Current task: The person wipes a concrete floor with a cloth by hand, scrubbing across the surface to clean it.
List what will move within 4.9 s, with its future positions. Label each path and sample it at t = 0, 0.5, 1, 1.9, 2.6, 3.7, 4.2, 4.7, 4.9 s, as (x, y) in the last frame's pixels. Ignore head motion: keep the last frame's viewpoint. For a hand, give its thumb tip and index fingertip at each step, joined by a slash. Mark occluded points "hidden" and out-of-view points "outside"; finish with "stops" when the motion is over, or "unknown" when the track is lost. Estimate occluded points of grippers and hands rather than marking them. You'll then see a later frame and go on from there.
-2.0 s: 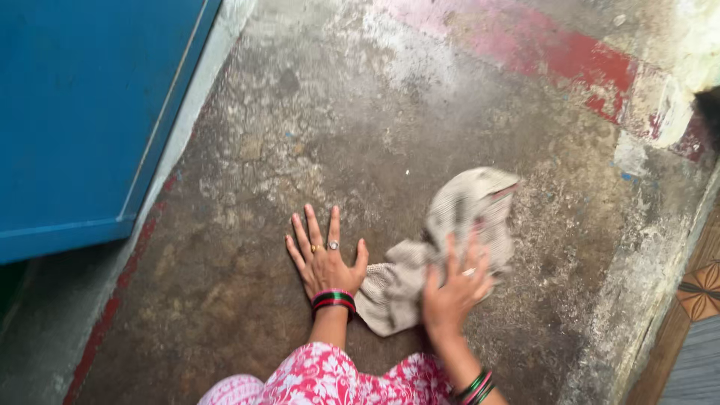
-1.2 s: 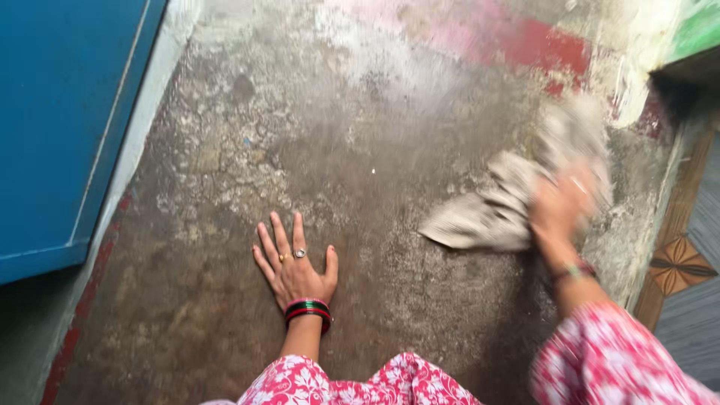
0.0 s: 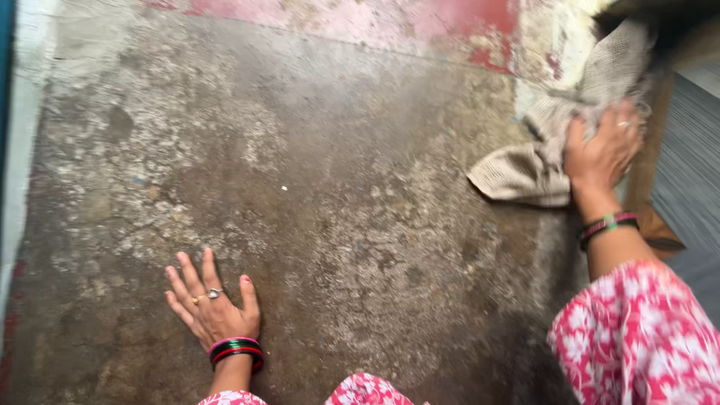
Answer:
beige knitted cleaning cloth: (574, 133) (547, 265) (300, 249) (503, 334) (470, 248) (499, 253) (317, 346) (470, 243) (481, 333)
left hand: (245, 278)/(205, 250) (235, 280)/(192, 257) (245, 287)/(197, 261) (238, 286)/(187, 264) (243, 286)/(195, 265) (238, 290)/(193, 267) (235, 290)/(190, 265) stops
right hand: (570, 122)/(604, 101) (541, 271)/(573, 251) (285, 268)/(304, 232) (479, 324)/(517, 315) (462, 238)/(490, 216) (491, 254)/(520, 233) (309, 373)/(306, 333) (459, 244)/(488, 219) (455, 339)/(487, 311)

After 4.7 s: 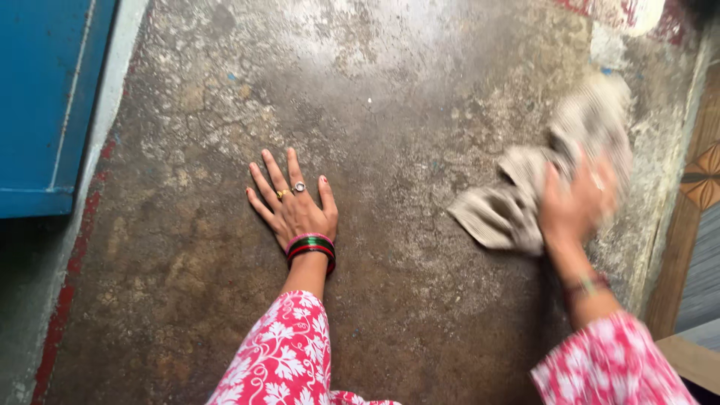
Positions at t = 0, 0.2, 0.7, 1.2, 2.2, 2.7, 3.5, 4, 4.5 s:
beige knitted cleaning cloth: (551, 171) (547, 260) (397, 168) (482, 252) (537, 142) (462, 203) (357, 181) (344, 182) (353, 192)
left hand: (321, 179)/(286, 147) (321, 176)/(286, 144) (316, 179)/(284, 147) (315, 178)/(283, 146) (320, 172)/(287, 142) (309, 173)/(282, 140) (307, 178)/(275, 145) (210, 260)/(156, 241) (175, 299)/(106, 293)
right hand: (541, 171)/(574, 149) (519, 265)/(555, 242) (387, 164)/(393, 129) (450, 255)/(476, 225) (525, 109)/(569, 98) (457, 209)/(471, 182) (337, 212)/(342, 180) (331, 197)/(339, 169) (334, 205)/(345, 177)

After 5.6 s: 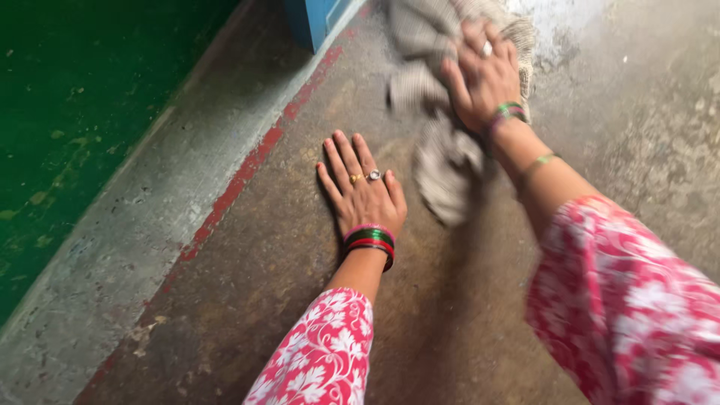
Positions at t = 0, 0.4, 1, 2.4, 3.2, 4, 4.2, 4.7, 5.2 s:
beige knitted cleaning cloth: (459, 84) (373, 95) (339, 96) (353, 93) (433, 176) (496, 273) (550, 227) (673, 311) outside
left hand: (388, 173)/(350, 135) (386, 170)/(350, 134) (400, 164)/(357, 132) (405, 163)/(328, 114) (410, 168)/(362, 124) (433, 177)/(405, 128) (521, 186)/(500, 135) (587, 237)/(579, 183) (575, 234)/(576, 188)
right hand: (437, 77)/(450, 44) (367, 103)/(357, 76) (318, 115)/(311, 85) (349, 128)/(338, 106) (411, 200)/(406, 168) (479, 294)/(476, 259) (533, 234)/(534, 204) (631, 298)/(658, 266) (690, 203)/outside

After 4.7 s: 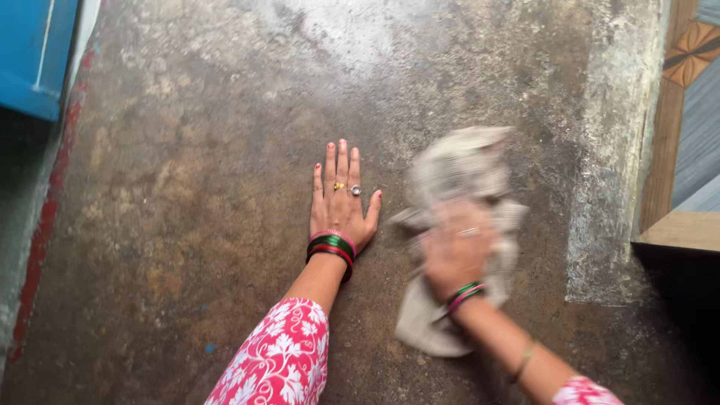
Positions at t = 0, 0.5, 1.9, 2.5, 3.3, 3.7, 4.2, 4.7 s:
beige knitted cleaning cloth: (459, 234) (477, 142) (434, 225) (480, 116) (505, 111) (460, 206) (446, 102) (484, 137)
right hand: (430, 233)/(441, 199) (452, 136)/(468, 106) (411, 240)/(417, 204) (450, 119)/(469, 91) (471, 105)/(496, 80) (437, 215)/(442, 183) (413, 102)/(428, 70) (450, 134)/(463, 108)

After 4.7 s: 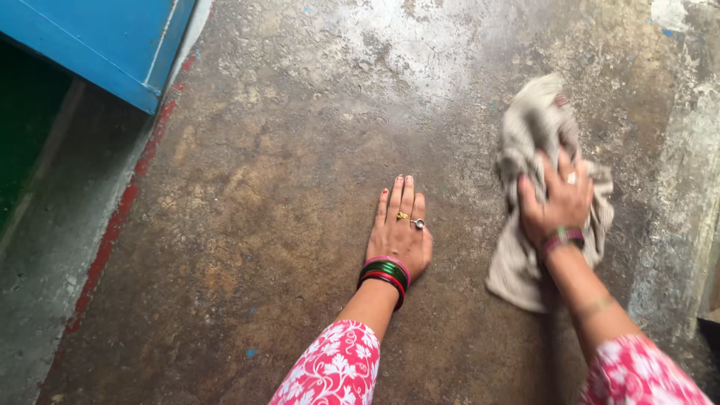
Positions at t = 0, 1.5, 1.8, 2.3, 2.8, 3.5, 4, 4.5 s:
beige knitted cleaning cloth: (549, 194) (416, 161) (326, 286) (312, 283) (295, 275) (360, 214) (397, 235) (290, 294)
left hand: (424, 229)/(415, 190) (278, 270)/(236, 238) (271, 283)/(233, 250) (270, 283)/(227, 251) (267, 281)/(232, 250) (269, 283)/(231, 252) (269, 282)/(231, 251) (270, 294)/(215, 258)
right hand: (514, 185)/(530, 161) (378, 162)/(390, 130) (302, 304)/(301, 270) (294, 304)/(292, 271) (268, 287)/(267, 253) (327, 215)/(334, 181) (366, 227)/(373, 199) (276, 295)/(270, 272)

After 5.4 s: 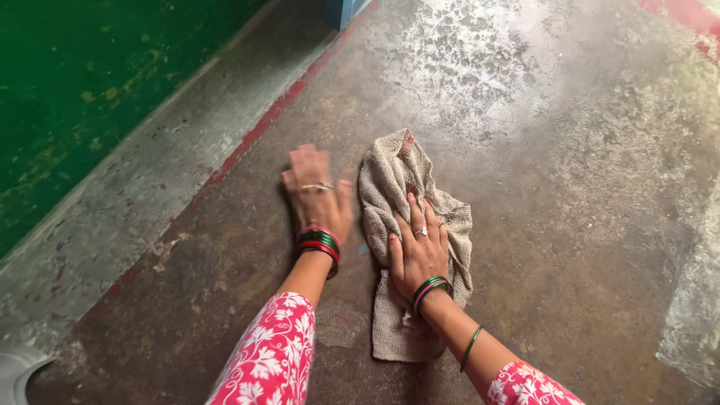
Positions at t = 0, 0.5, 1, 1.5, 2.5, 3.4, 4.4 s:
beige knitted cleaning cloth: (413, 236) (410, 144) (378, 89) (372, 103) (361, 151) (425, 258) (512, 180)
left hand: (357, 183)/(331, 148) (349, 181)/(324, 147) (351, 181)/(326, 148) (353, 183)/(330, 150) (344, 198)/(319, 161) (359, 201)/(334, 170) (359, 202)/(334, 174)
right hand: (391, 237)/(396, 210) (389, 140)/(389, 113) (359, 83)/(353, 55) (337, 94)/(336, 66) (341, 173)/(341, 147) (411, 304)/(396, 279) (486, 169)/(504, 143)

